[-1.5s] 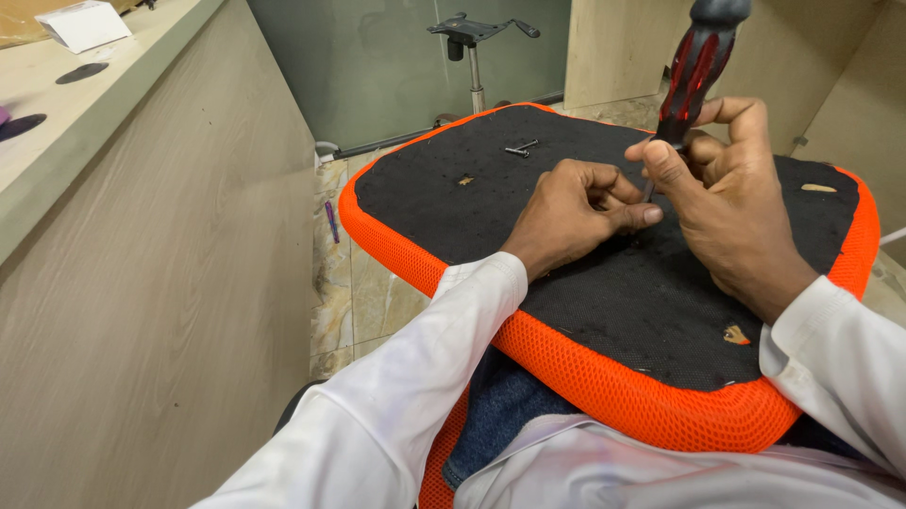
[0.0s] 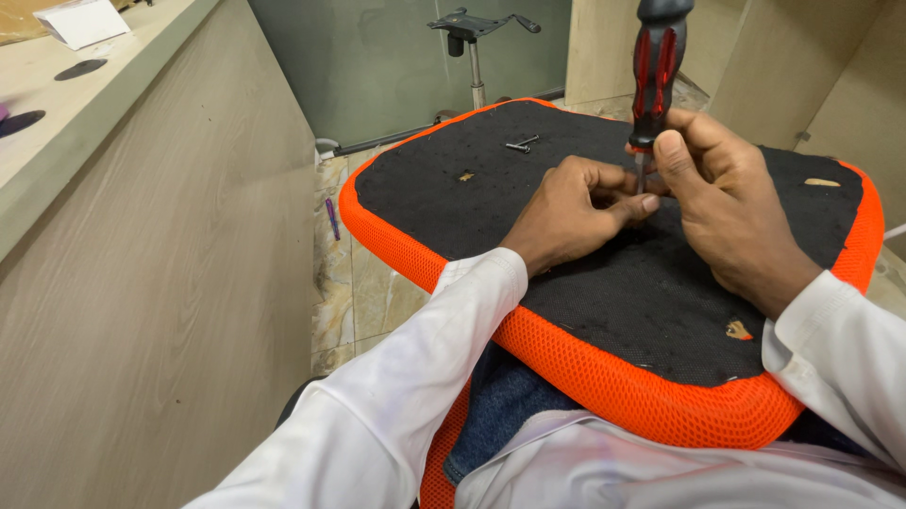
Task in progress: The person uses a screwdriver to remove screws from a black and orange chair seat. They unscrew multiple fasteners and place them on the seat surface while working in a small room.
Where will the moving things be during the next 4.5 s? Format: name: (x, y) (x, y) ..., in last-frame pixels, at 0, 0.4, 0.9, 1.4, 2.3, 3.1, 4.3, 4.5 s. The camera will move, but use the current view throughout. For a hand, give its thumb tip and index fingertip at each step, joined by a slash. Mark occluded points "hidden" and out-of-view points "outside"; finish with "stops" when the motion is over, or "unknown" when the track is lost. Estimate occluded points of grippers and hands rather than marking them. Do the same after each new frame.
red and black screwdriver: (650, 112) (668, 111) (670, 110) (645, 110) (672, 109) (669, 111) (680, 106) (686, 110)
left hand: (659, 205)/(651, 197) (661, 219)/(628, 222) (662, 214)/(637, 211) (656, 207)/(638, 210) (664, 215)/(632, 219) (663, 210)/(643, 214) (661, 202)/(656, 185) (659, 210)/(646, 197)
right hand: (662, 137)/(637, 128) (657, 147)/(676, 119) (658, 153)/(671, 111) (660, 137)/(636, 125) (654, 148)/(680, 115) (665, 140)/(680, 116) (666, 133)/(654, 108) (662, 141)/(691, 112)

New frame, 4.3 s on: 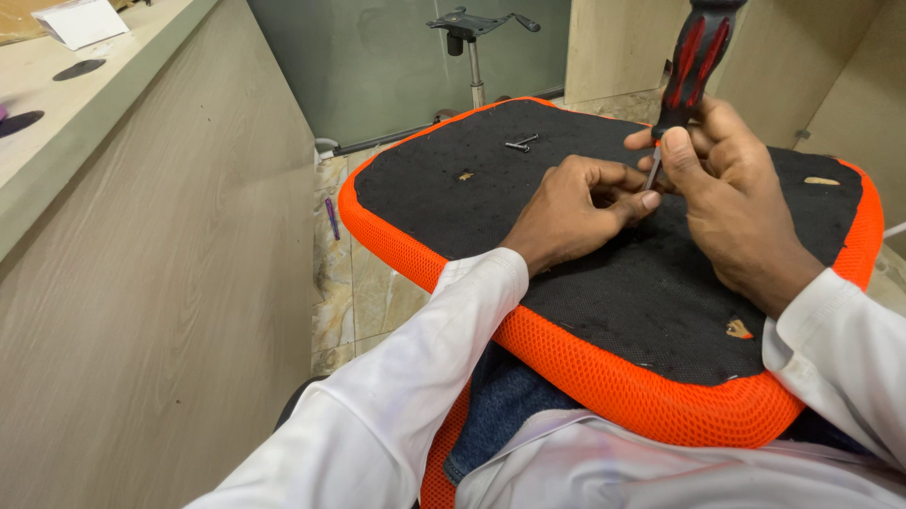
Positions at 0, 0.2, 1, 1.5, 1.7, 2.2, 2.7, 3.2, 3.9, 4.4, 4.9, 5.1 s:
red and black screwdriver: (679, 105) (685, 109) (671, 107) (680, 108) (662, 107) (674, 106) (660, 106) (648, 108) (674, 108) (677, 106) (671, 105) (689, 110)
left hand: (660, 201)/(655, 185) (659, 209)/(646, 196) (659, 211)/(645, 201) (659, 213)/(638, 210) (658, 204)/(653, 187) (661, 203)/(649, 192) (656, 210)/(633, 204) (655, 217)/(631, 212) (656, 214)/(644, 200) (664, 210)/(646, 205) (664, 210)/(656, 193) (665, 218)/(647, 210)
right hand: (665, 132)/(653, 107) (661, 140)/(691, 111) (659, 144)/(668, 115) (659, 138)/(684, 115) (667, 131)/(652, 113) (666, 134)/(681, 115) (653, 144)/(681, 104) (646, 149)/(648, 122) (660, 136)/(676, 113) (665, 132)/(682, 108) (681, 128)/(671, 96) (663, 137)/(699, 108)

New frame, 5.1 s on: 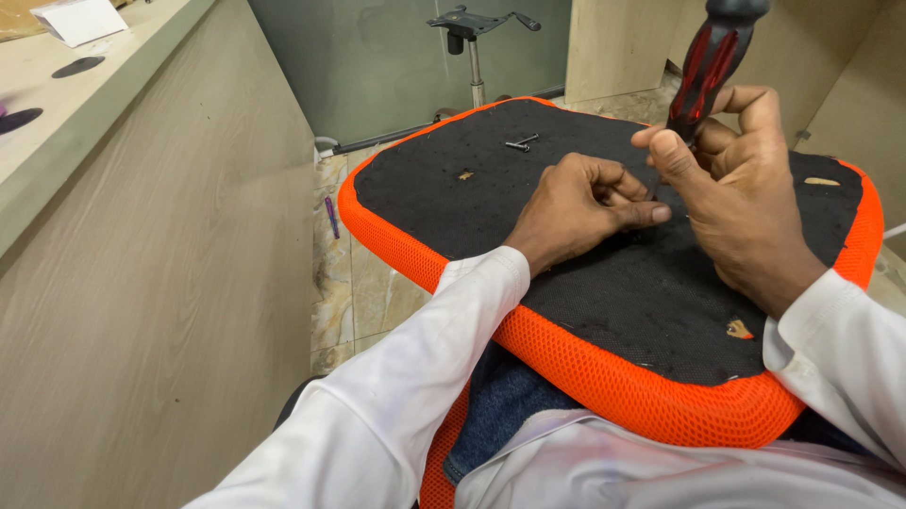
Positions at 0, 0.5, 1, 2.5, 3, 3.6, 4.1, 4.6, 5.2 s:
red and black screwdriver: (687, 109) (666, 106) (666, 105) (660, 109) (650, 109) (657, 109) (673, 103) stops
left hand: (663, 218)/(645, 209) (659, 216)/(640, 206) (658, 199)/(653, 183) (663, 214)/(627, 217) (650, 207)/(643, 195) (659, 216)/(630, 212) (655, 194)/(663, 184) (662, 200)/(646, 197) (663, 198)/(653, 191)
right hand: (661, 137)/(697, 107) (659, 141)/(644, 120) (677, 125)/(661, 113) (643, 149)/(648, 105) (655, 144)/(672, 77) (654, 143)/(654, 113) (661, 138)/(672, 89) (670, 129)/(689, 95) (662, 129)/(671, 96)

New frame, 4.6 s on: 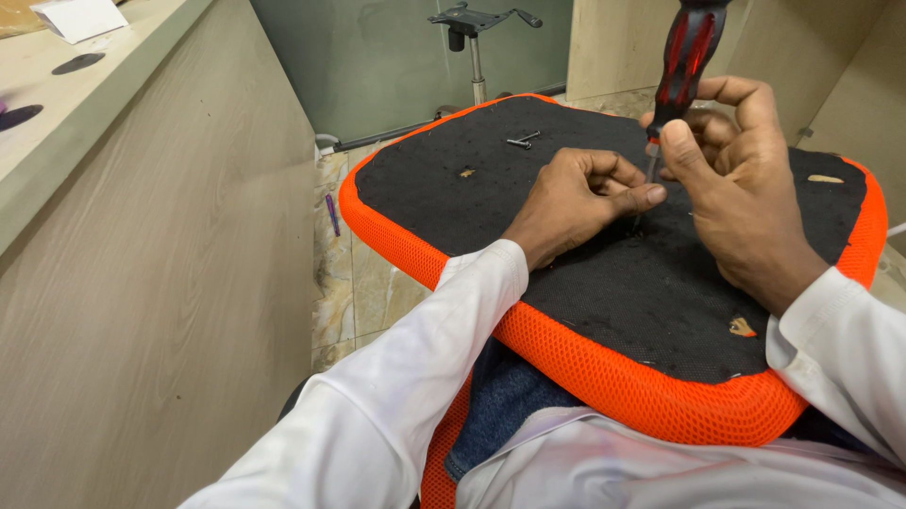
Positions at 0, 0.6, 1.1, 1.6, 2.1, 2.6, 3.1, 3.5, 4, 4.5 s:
left hand: (662, 198)/(646, 195) (663, 196)/(653, 189) (666, 200)/(661, 189) (666, 198)/(661, 191) (666, 206)/(652, 202) (665, 210)/(642, 212) (666, 211)/(642, 211) (660, 200)/(650, 197) (664, 197)/(655, 192) (666, 204)/(645, 209)
right hand: (669, 126)/(689, 92) (662, 127)/(671, 93) (663, 136)/(684, 102) (670, 130)/(687, 101) (672, 138)/(682, 104) (661, 138)/(683, 102) (663, 132)/(690, 92) (677, 124)/(649, 114) (675, 126)/(659, 111) (666, 128)/(680, 105)

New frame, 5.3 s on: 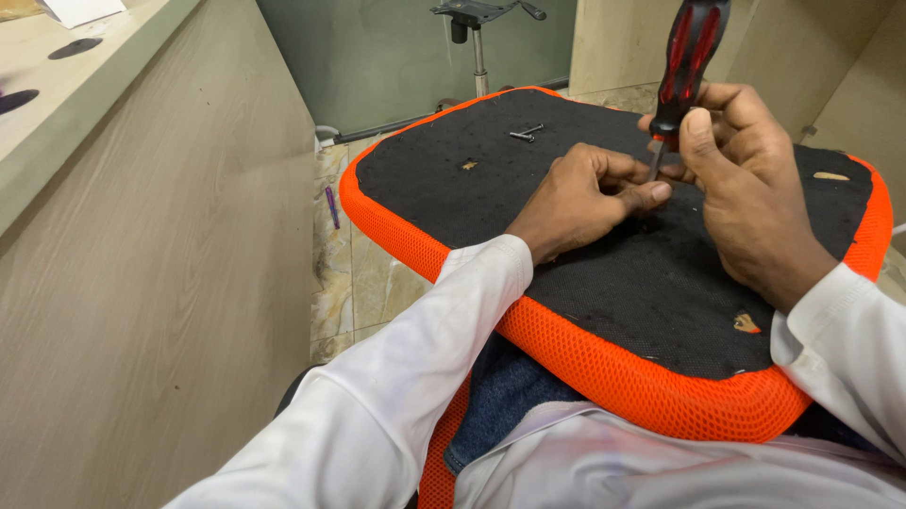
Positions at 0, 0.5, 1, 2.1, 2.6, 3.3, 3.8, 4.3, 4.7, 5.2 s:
left hand: (671, 192)/(660, 181) (668, 193)/(668, 181) (672, 201)/(651, 201) (667, 196)/(653, 197) (665, 196)/(650, 192) (670, 202)/(647, 204) (670, 201)/(644, 205) (668, 196)/(648, 197) (668, 190)/(661, 184) (667, 196)/(652, 200)
right hand: (688, 113)/(672, 101) (696, 114)/(678, 105) (686, 111)/(694, 96) (670, 129)/(683, 90) (667, 132)/(658, 109) (671, 127)/(683, 94) (665, 132)/(661, 103) (665, 125)/(654, 109) (686, 117)/(651, 113) (675, 119)/(683, 93)

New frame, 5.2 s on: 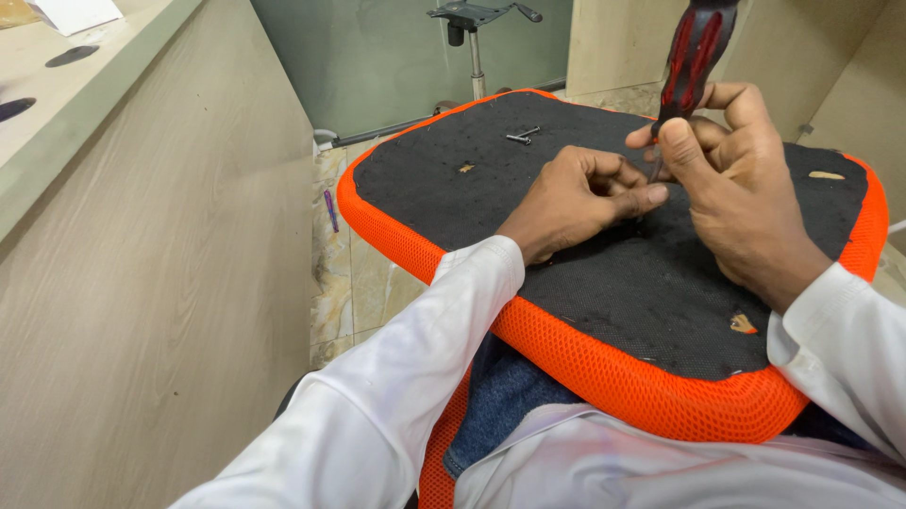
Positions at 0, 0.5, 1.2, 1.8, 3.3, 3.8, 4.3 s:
left hand: (662, 199)/(647, 203) (666, 206)/(635, 212) (664, 202)/(641, 203) (664, 197)/(645, 200) (662, 191)/(652, 184) (662, 195)/(657, 184) (664, 190)/(666, 179)
right hand: (668, 124)/(676, 97) (668, 129)/(698, 91) (667, 122)/(677, 97) (669, 125)/(667, 106) (680, 119)/(650, 109) (680, 125)/(662, 110) (685, 122)/(672, 104)

